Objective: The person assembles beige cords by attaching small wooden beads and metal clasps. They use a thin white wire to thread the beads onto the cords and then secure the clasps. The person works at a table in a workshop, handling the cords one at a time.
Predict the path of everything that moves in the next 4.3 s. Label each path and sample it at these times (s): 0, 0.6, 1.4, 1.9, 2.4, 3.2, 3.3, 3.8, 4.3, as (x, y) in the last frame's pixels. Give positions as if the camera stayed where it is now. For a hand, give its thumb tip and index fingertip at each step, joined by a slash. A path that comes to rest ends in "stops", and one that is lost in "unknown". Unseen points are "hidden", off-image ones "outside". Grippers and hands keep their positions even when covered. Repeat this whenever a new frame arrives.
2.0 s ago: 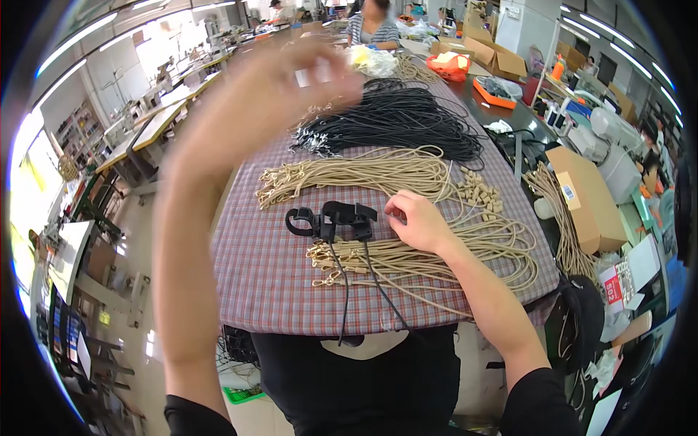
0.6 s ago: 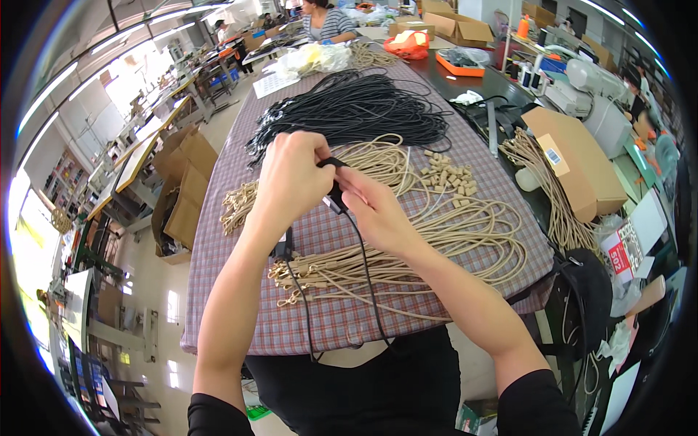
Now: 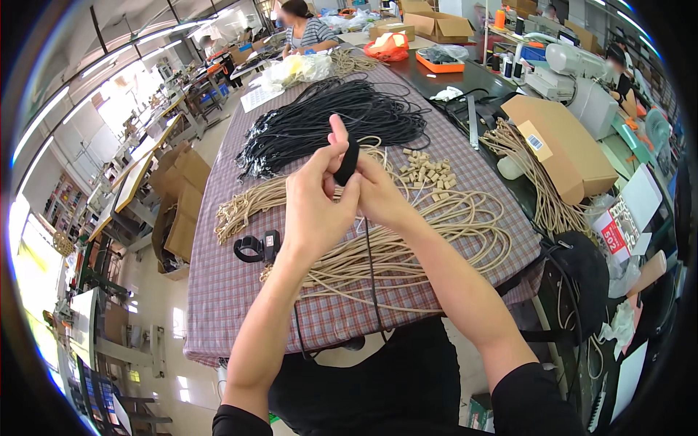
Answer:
black wrist camera with strap: (346, 166) (343, 150) (382, 166) (429, 220) (432, 239) (432, 344) (428, 346) (445, 319) (435, 290)
left hand: (351, 182)/(344, 150) (328, 153)/(336, 156) (373, 160)/(385, 171) (428, 216)/(425, 226) (431, 244)/(428, 219) (424, 311)/(423, 298) (429, 313)/(426, 297) (456, 269)/(472, 255) (433, 226)/(445, 213)
right hand: (336, 164)/(323, 135) (369, 152)/(365, 106) (376, 141)/(416, 90) (449, 109)/(452, 113) (366, 117)/(376, 117) (309, 376)/(313, 366) (316, 381)/(316, 368) (339, 344)/(332, 335) (346, 301)/(342, 290)

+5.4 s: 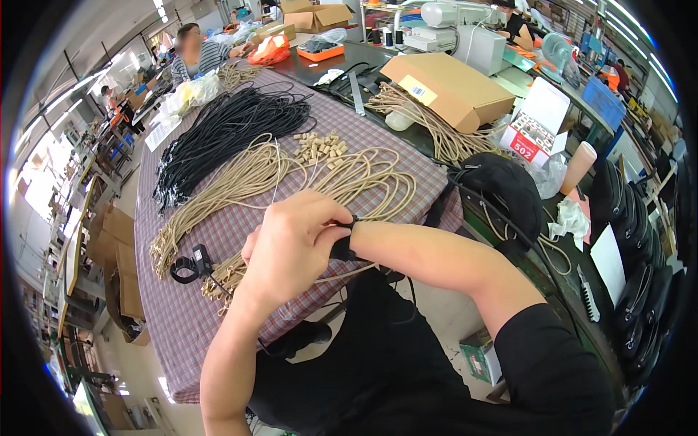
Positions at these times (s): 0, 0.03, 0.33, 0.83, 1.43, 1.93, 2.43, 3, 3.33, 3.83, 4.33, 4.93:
black wrist camera with strap: (342, 242) (341, 243) (339, 241) (339, 242) (336, 229) (326, 225) (308, 213) (312, 203) (304, 236) (301, 238) (293, 245) (290, 260)
black wrist camera with strap: (192, 265) (192, 265) (192, 265) (192, 265) (192, 265) (192, 265) (192, 265) (192, 265) (195, 244) (205, 207) (204, 204) (191, 224)
left hand: (336, 231)/(343, 215) (334, 233)/(342, 218) (328, 241)/(336, 231) (336, 266)/(341, 229) (338, 236)/(331, 234) (319, 230)/(315, 224) (305, 215)/(303, 212) (187, 273)/(170, 249) (179, 231)/(182, 226) (187, 214)/(184, 210) (176, 206)/(188, 187) (151, 222)/(171, 182)
right hand: (272, 282)/(273, 275) (272, 282)/(272, 275) (272, 280)/(272, 274) (233, 264)/(237, 265) (240, 148)/(245, 158) (227, 169)/(237, 171) (218, 171)/(228, 170) (220, 183)/(228, 183) (207, 228)/(213, 223) (211, 201)/(214, 211) (211, 200)/(216, 207) (198, 227)/(206, 227)

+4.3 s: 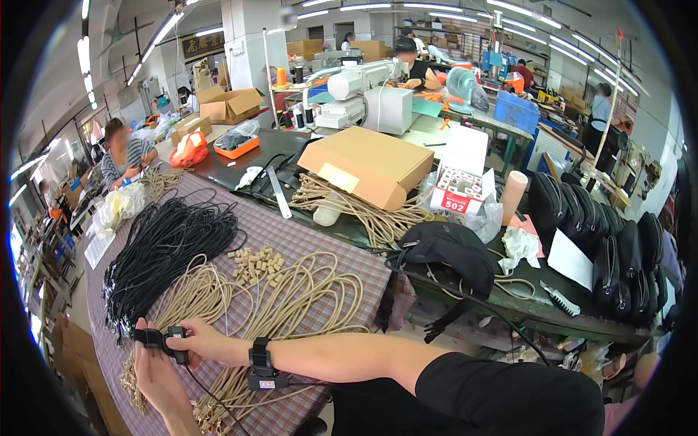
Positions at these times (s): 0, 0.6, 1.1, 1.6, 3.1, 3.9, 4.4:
black wrist camera with strap: (263, 366) (266, 382) (271, 380) (279, 382) (282, 394) (279, 387) (279, 388)
black wrist camera with strap: (162, 341) (158, 366) (164, 367) (171, 373) (178, 421) (180, 412) (182, 417)
left hand: (137, 348)/(141, 324) (120, 369)/(124, 325) (125, 351)/(110, 335) (119, 332)/(114, 344) (150, 319)/(150, 317) (153, 314)/(153, 307) (139, 302)/(143, 294)
right hand: (169, 338)/(175, 343) (166, 369)/(173, 366) (169, 368)/(176, 361) (174, 379)/(179, 374) (189, 427)/(184, 417) (183, 413)/(184, 407) (183, 412)/(187, 413)

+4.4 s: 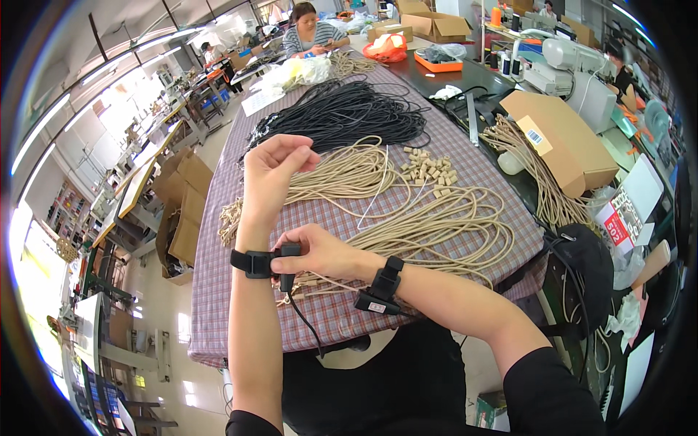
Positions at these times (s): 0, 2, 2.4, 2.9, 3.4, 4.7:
black wrist camera with strap: (382, 289) (430, 359) (442, 370) (473, 388) (457, 295) (407, 204)
black wrist camera with strap: (267, 264) (348, 397) (341, 398) (308, 380) (175, 343) (220, 262)
left hand: (301, 144)/(307, 139) (457, 424)/(452, 419) (449, 414)/(454, 409) (420, 385)/(426, 377) (117, 203)/(136, 186) (252, 190)/(253, 190)
right hand: (273, 259)/(275, 263) (336, 372)/(337, 361) (342, 392)/(340, 383) (355, 416)/(308, 374) (377, 104)/(350, 128) (320, 166)/(332, 161)

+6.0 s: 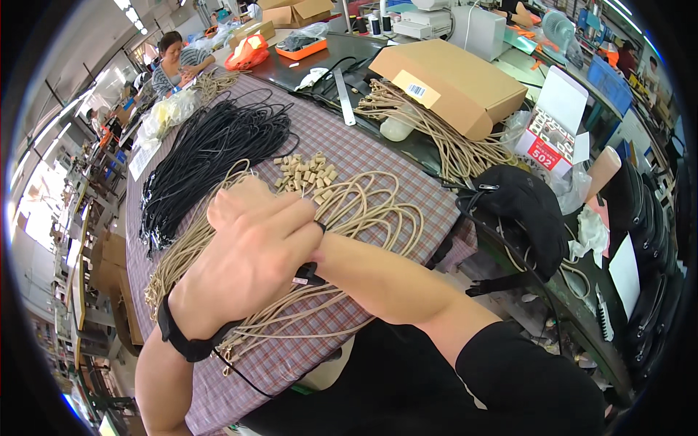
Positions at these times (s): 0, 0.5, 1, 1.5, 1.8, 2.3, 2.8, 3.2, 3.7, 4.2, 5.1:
black wrist camera with strap: (310, 265) (300, 267) (304, 261) (298, 272) (304, 267) (300, 261) (296, 270) (292, 276) (299, 263) (301, 257) (305, 287)
black wrist camera with strap: (194, 336) (207, 274) (197, 271) (189, 350) (203, 359) (194, 347) (191, 354) (210, 353) (206, 363) (216, 370) (176, 356)
left hand: (312, 256)/(301, 248) (324, 185)/(307, 177) (328, 162)/(313, 152) (305, 252)/(294, 241) (300, 274)/(296, 260) (287, 251)/(279, 240) (278, 270)/(284, 257) (269, 253)/(273, 246) (281, 273)/(283, 267) (282, 288)/(285, 275) (300, 310)/(312, 256)
right hand: (221, 271)/(227, 267) (213, 260)/(205, 264) (191, 249)/(174, 237) (218, 259)/(217, 257) (230, 252)/(237, 251) (226, 256)/(236, 262) (224, 258)/(236, 262) (221, 268)/(232, 273) (230, 258)/(241, 261) (229, 253)/(235, 253) (232, 282)/(236, 278)

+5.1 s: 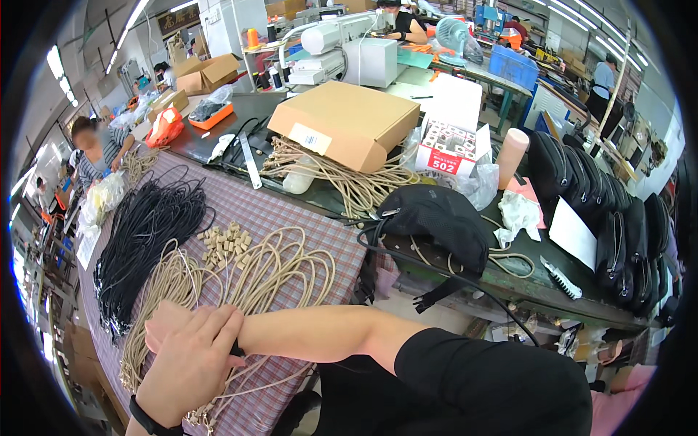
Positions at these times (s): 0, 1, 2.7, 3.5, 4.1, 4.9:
black wrist camera with strap: (237, 347) (224, 356) (228, 363) (255, 432) outside outside
black wrist camera with strap: (154, 421) (141, 380) (194, 412) outside outside (160, 429)
left hand: (240, 367)/(234, 319) (123, 288)/(122, 288) (265, 375)/(244, 334) (239, 357)/(237, 334) (236, 366)/(233, 345) (118, 350)/(119, 347)
right hand: (189, 358)/(191, 354) (157, 358)/(158, 344) (110, 370)/(138, 378) (151, 425)/(147, 417) outside unknown

